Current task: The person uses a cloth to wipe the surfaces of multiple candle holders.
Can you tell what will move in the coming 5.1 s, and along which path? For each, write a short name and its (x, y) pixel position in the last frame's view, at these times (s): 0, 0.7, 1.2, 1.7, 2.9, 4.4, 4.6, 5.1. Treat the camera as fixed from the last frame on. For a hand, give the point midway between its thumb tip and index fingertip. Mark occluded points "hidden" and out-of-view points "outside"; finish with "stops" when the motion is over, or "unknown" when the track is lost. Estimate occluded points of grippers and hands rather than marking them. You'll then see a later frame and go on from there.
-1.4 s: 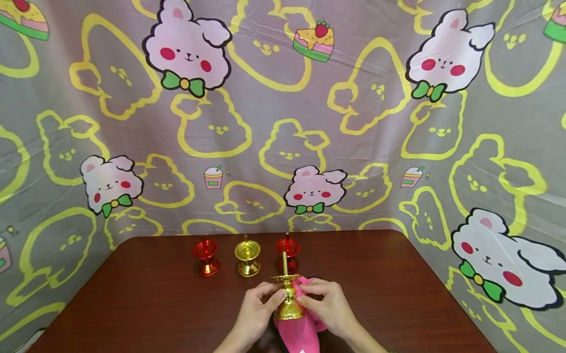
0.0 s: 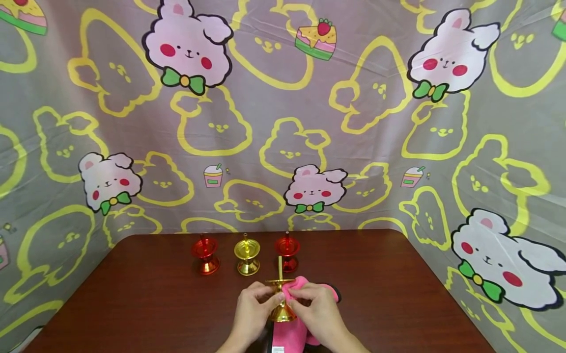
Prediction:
pink cloth with black trim: (295, 322) (295, 314) (295, 317) (298, 319) (292, 320) (300, 311) (300, 310) (307, 309)
left hand: (284, 294) (278, 283) (276, 286) (278, 295) (285, 296) (285, 292) (286, 292) (293, 291)
right hand: (286, 298) (292, 288) (291, 293) (292, 298) (295, 296) (291, 292) (291, 292) (299, 300)

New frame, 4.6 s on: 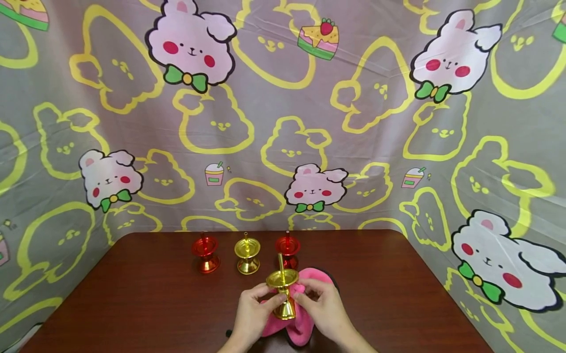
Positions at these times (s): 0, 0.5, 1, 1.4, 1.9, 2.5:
gold candle holder: (284, 292) (290, 291) (304, 283) (319, 271) (326, 258) hidden
pink cloth with black trim: (300, 309) (307, 308) (328, 301) (361, 296) (380, 283) hidden
left hand: (286, 291) (293, 290) (306, 285) (320, 273) (326, 261) unknown
right hand: (291, 291) (300, 299) (340, 284) (380, 271) (398, 256) unknown

